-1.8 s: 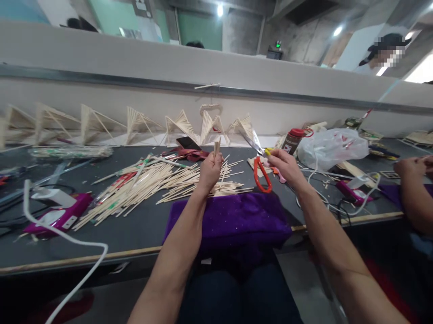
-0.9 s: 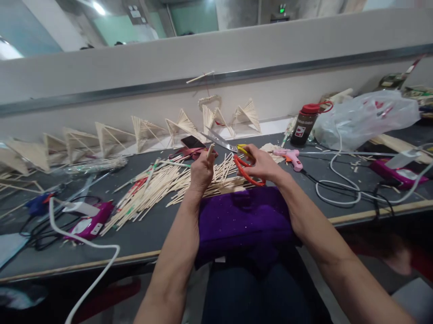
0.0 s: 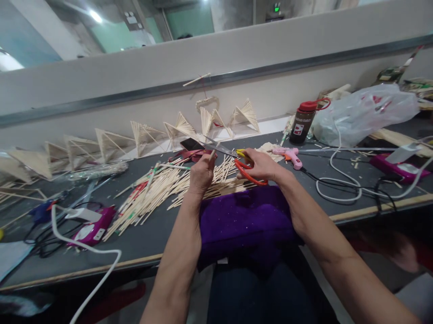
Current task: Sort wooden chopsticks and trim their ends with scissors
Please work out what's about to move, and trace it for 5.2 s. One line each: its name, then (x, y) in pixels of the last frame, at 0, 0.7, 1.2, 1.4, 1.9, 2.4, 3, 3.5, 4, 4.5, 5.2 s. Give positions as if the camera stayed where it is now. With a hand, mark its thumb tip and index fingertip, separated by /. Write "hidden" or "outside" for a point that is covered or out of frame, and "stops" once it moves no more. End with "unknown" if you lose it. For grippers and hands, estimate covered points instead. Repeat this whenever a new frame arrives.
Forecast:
right hand: (238, 176)/(241, 160) (244, 170)/(245, 166) (243, 170)/(245, 167) (244, 170)/(247, 166) (238, 171)/(247, 169) (238, 168)/(246, 169) (238, 169)/(244, 170) (237, 168)/(245, 172) (236, 170)/(243, 172) (237, 169)/(242, 173) (238, 170)/(244, 169)

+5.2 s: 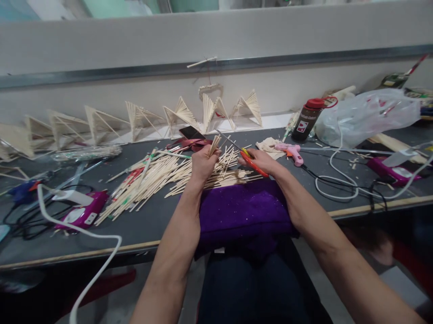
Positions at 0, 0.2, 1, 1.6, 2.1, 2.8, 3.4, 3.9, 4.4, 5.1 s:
scissors with red and yellow handles: (244, 154) (243, 154) (243, 155) (252, 147) (256, 154) (258, 152) (255, 150) (259, 150) (250, 156) (261, 179)
small bundle of wooden chopsticks: (212, 150) (212, 149) (213, 150) (197, 153) (212, 162) (228, 171) (199, 162) (213, 155) (217, 155) (212, 153)
loose pile of wooden chopsticks: (167, 177) (167, 177) (167, 177) (167, 177) (167, 177) (169, 177) (159, 177) (154, 180) stops
left hand: (219, 152)/(219, 152) (219, 152)/(219, 152) (218, 152)/(219, 153) (203, 138)/(206, 143) unknown
right hand: (240, 162)/(246, 161) (240, 162)/(247, 162) (243, 160)/(246, 161) (245, 153)/(255, 154) (254, 156)/(265, 158) (253, 154)/(265, 156) (249, 155)/(259, 156) (257, 154)/(266, 157) (249, 161)/(258, 161) (264, 187)/(270, 177)

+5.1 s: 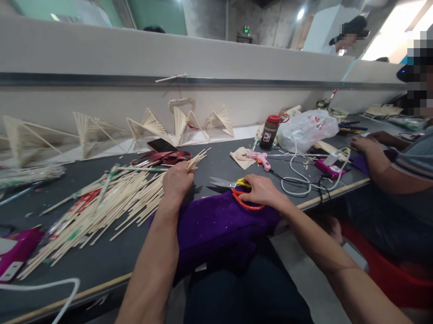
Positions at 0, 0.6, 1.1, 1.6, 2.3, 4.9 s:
scissors with red and yellow handles: (237, 187) (253, 182) (259, 184) stops
small bundle of wooden chopsticks: (188, 167) (191, 167) (195, 170) (205, 178) (210, 186) hidden
left hand: (194, 168)/(190, 169) (197, 169)/(193, 170) (200, 171)/(199, 172) (210, 175)/(215, 173) (211, 178)/(215, 176) unknown
right hand: (241, 195)/(245, 185) (257, 182)/(261, 178) (258, 168)/(258, 167) (213, 153)/(212, 153) (188, 140)/(189, 139) (190, 145)/(187, 149)

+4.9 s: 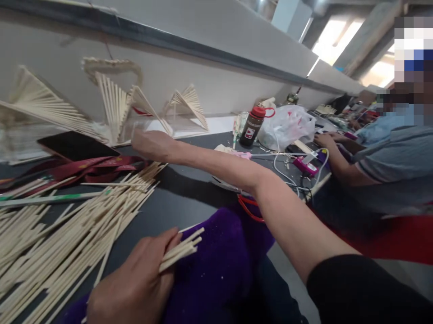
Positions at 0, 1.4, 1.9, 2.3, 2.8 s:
small bundle of wooden chopsticks: hidden (162, 208) (182, 196) (186, 193) (192, 195)
right hand: (142, 148)/(136, 154) (143, 206)/(115, 183) (168, 183)/(162, 186) (169, 187)/(161, 194) (180, 186)/(175, 183)

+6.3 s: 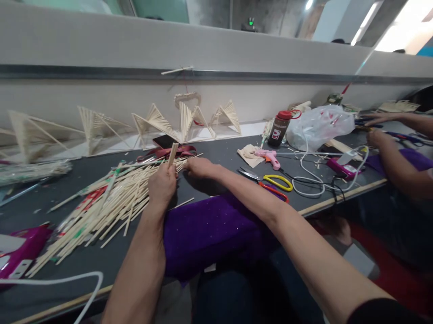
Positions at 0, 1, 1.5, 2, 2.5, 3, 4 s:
small bundle of wooden chopsticks: (170, 163) (165, 160) (160, 161) (157, 159) (154, 160) (148, 160) hidden
loose pile of wooden chopsticks: (118, 201) (110, 204) (110, 204) (110, 204) (109, 206) (105, 206) (104, 209)
left hand: (173, 166)/(174, 171) (168, 164)/(171, 169) (164, 163)/(169, 166) (160, 163)/(166, 166) (159, 163)/(164, 168) (152, 162)/(159, 166) unknown
right hand: (190, 173)/(187, 173) (225, 155)/(225, 154) (191, 159)/(191, 158) (185, 167)/(184, 166) (172, 191)/(172, 191) (170, 166)/(171, 168) (182, 170)/(178, 168)

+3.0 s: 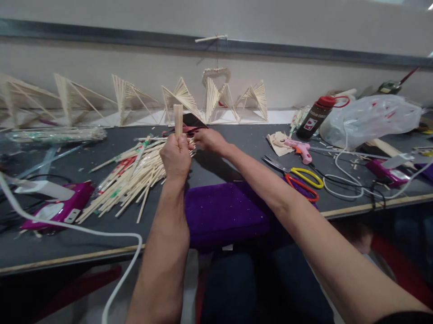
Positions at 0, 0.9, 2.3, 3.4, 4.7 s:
small bundle of wooden chopsticks: (179, 133) hidden (218, 142) (217, 138) hidden
loose pile of wooden chopsticks: (137, 173) (137, 175) (148, 170) stops
single wooden chopstick: (205, 183) (205, 183) (241, 180) (270, 139) (212, 131)
right hand: (196, 144)/(196, 146) (206, 150)/(202, 147) (249, 187)/(249, 184) (272, 128)/(267, 124) (209, 128)/(204, 120)

